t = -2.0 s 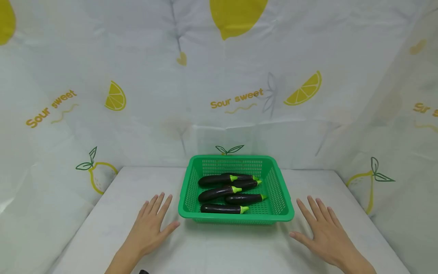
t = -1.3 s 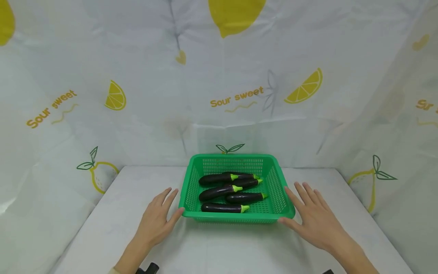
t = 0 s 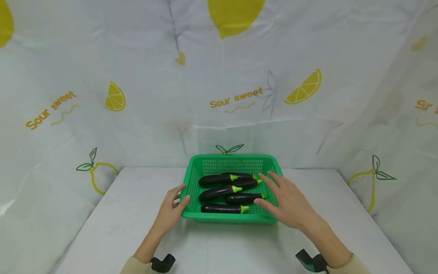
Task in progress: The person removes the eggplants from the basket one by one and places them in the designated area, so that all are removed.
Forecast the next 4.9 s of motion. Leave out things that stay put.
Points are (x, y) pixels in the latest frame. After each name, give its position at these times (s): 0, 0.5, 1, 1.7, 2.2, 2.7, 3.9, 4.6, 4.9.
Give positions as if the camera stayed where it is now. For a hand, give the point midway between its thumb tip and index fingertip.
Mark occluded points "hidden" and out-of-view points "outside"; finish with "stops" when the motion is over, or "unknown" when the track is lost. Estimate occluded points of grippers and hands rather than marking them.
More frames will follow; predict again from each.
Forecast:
right hand: (263, 188) (253, 182) (244, 179) (234, 181) (230, 183) (227, 189) (225, 195) (229, 191) (232, 190)

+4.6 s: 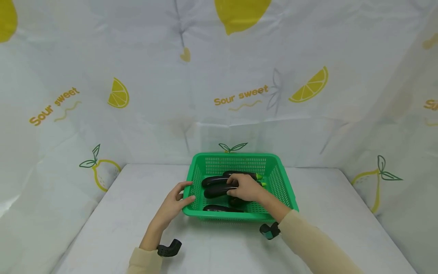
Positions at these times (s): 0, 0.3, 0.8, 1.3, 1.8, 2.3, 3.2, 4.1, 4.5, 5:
dark purple eggplant: (224, 190) (226, 189) (230, 189) (240, 192) (256, 190) (276, 185) (305, 175) (311, 190) (312, 195) (312, 194)
right hand: (232, 190) (235, 188) (241, 190) (250, 193) (267, 190) (287, 186) (316, 177) (323, 192) stops

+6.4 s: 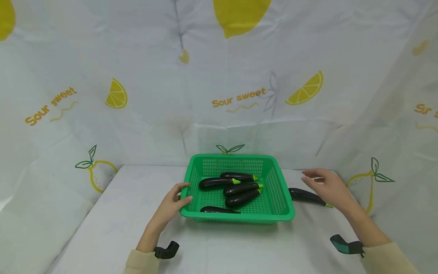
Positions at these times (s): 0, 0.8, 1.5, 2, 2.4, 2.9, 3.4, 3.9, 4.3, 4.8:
right hand: (309, 176) (279, 179) (253, 185) (240, 191) (234, 194) (233, 197) (228, 204) (222, 208) (223, 211) (227, 204)

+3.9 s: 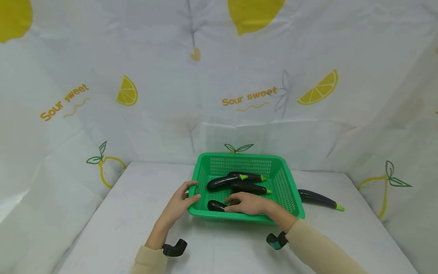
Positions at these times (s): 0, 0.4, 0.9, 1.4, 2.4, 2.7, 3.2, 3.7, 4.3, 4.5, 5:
dark purple eggplant: (230, 208) (230, 209) (231, 205) (235, 202) (260, 189) (273, 186) (295, 187) (316, 189) (322, 198) (322, 201) (322, 208)
right hand: (230, 207) (230, 210) (235, 204) (240, 202) (268, 192) (281, 189) (303, 185) (324, 186) (330, 197) (328, 201) (325, 207)

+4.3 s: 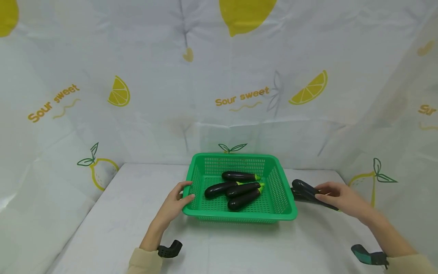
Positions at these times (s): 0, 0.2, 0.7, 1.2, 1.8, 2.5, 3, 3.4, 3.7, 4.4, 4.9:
dark purple eggplant: (314, 195) (314, 198) (314, 205) (315, 204) (315, 204) (315, 207) stops
right hand: (321, 194) (320, 198) (317, 204) (318, 206) (316, 206) (314, 208) (313, 206) (313, 205) (314, 204) (310, 184) (296, 179)

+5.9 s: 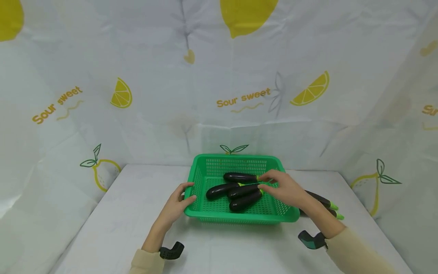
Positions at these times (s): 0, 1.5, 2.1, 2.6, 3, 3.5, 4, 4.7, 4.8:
dark purple eggplant: (246, 201) (246, 201) (247, 197) (251, 192) (258, 190) (269, 189) (288, 190) (309, 192) (312, 195)
right hand: (264, 184) (250, 205) (250, 201) (255, 192) (261, 193) (274, 193) (292, 193) (315, 194) (318, 195)

